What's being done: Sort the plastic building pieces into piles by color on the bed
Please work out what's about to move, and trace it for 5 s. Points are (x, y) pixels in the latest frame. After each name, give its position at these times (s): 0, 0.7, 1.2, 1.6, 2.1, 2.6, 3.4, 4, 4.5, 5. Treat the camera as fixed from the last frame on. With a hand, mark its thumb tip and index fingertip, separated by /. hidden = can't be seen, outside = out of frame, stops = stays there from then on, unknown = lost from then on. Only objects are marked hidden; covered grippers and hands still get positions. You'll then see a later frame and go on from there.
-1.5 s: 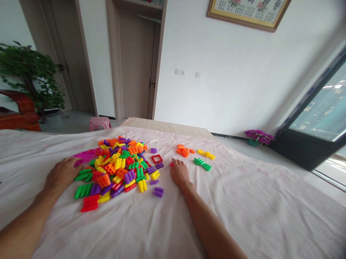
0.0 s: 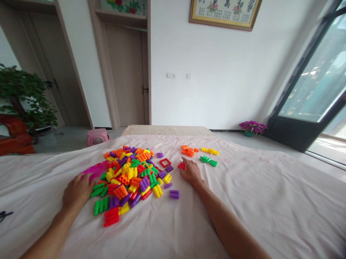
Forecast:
red ridged building piece: (182, 166) (182, 163) (183, 162) (178, 162) (159, 168) stops
purple building piece: (169, 169) (169, 169) (169, 169) (169, 169) (170, 169) (172, 168) (190, 164) stops
purple building piece: (160, 155) (160, 155) (160, 155) (160, 155) (160, 155) (160, 155) (160, 155) (160, 155) (164, 154) (191, 160)
right hand: (182, 168)/(183, 158) (185, 164)/(187, 158) (186, 164)/(186, 160) (181, 164)/(180, 159) (171, 172)/(168, 167) (176, 170)/(175, 169) (189, 164)/(189, 159) (163, 155)/(164, 150) (167, 158)/(165, 152) (194, 166)/(189, 160)

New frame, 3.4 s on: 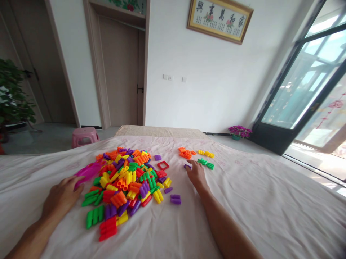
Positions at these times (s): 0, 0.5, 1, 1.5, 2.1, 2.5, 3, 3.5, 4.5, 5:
purple building piece: (158, 157) (158, 157) (162, 156) (189, 163) stops
purple double-tube piece: (176, 199) (176, 199) (176, 199) (176, 199) (176, 199) (175, 203) (190, 166) (196, 167) stops
right hand: (188, 167)/(186, 161) (160, 158)/(161, 153) (165, 160)/(162, 155) (191, 169)/(186, 162) (173, 194)/(173, 190) (176, 213)/(173, 199) (189, 170)/(190, 170) (200, 165)/(198, 164) (165, 182)/(161, 178) (166, 182)/(163, 175)

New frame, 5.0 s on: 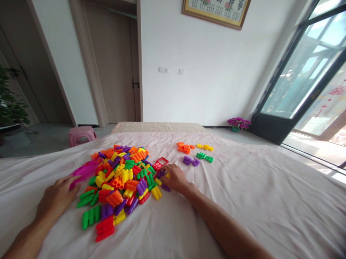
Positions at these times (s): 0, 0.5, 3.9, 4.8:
purple building piece: (161, 173) (191, 157) hidden hidden
yellow double-tube piece: (156, 193) (156, 193) (156, 193) (166, 176)
right hand: (164, 177)/(161, 171) (192, 160)/(192, 152) (177, 158)/(175, 156) (169, 183)/(163, 173)

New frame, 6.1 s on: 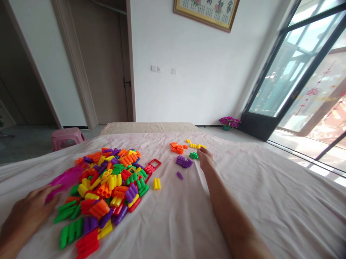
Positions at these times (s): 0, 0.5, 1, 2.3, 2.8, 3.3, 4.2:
yellow double-tube piece: (157, 184) (157, 184) (157, 184) (173, 158) (203, 148) (204, 152) (204, 152)
green building piece: hidden hidden (143, 190) (143, 190) (143, 190) (143, 190) (168, 158)
right hand: (196, 150)/(199, 148) (179, 155)/(177, 154) (177, 162)/(178, 156) (173, 158)/(174, 157) (196, 151)/(199, 148) (175, 158)/(174, 155) (168, 161)/(168, 160)

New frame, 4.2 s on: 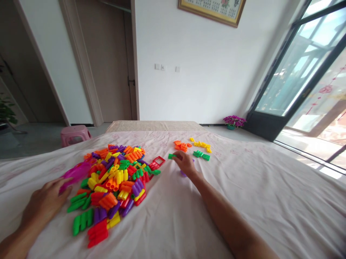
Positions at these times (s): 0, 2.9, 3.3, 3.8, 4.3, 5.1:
red ridged building piece: (154, 165) (154, 165) (154, 165) (157, 169) (177, 156) (183, 152)
right hand: (173, 158)/(173, 158) (183, 156)/(181, 152) (157, 175)/(151, 164) (158, 172)/(155, 168) (180, 152)/(177, 151) (186, 152)/(185, 148)

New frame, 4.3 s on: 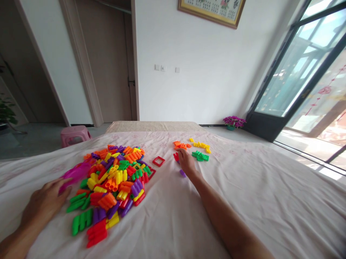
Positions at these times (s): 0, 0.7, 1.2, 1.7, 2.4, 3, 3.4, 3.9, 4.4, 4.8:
red ridged building piece: (176, 157) (183, 153) (180, 152) (216, 154) (219, 157) (221, 160) stops
right hand: (179, 152)/(176, 152) (185, 152)/(184, 149) (182, 152)/(182, 149) (217, 153)/(217, 152) (220, 157)/(220, 153) (199, 154)/(201, 151) (201, 154)/(201, 150) (192, 156)/(192, 159) (185, 171)/(178, 166) (178, 172)/(172, 168)

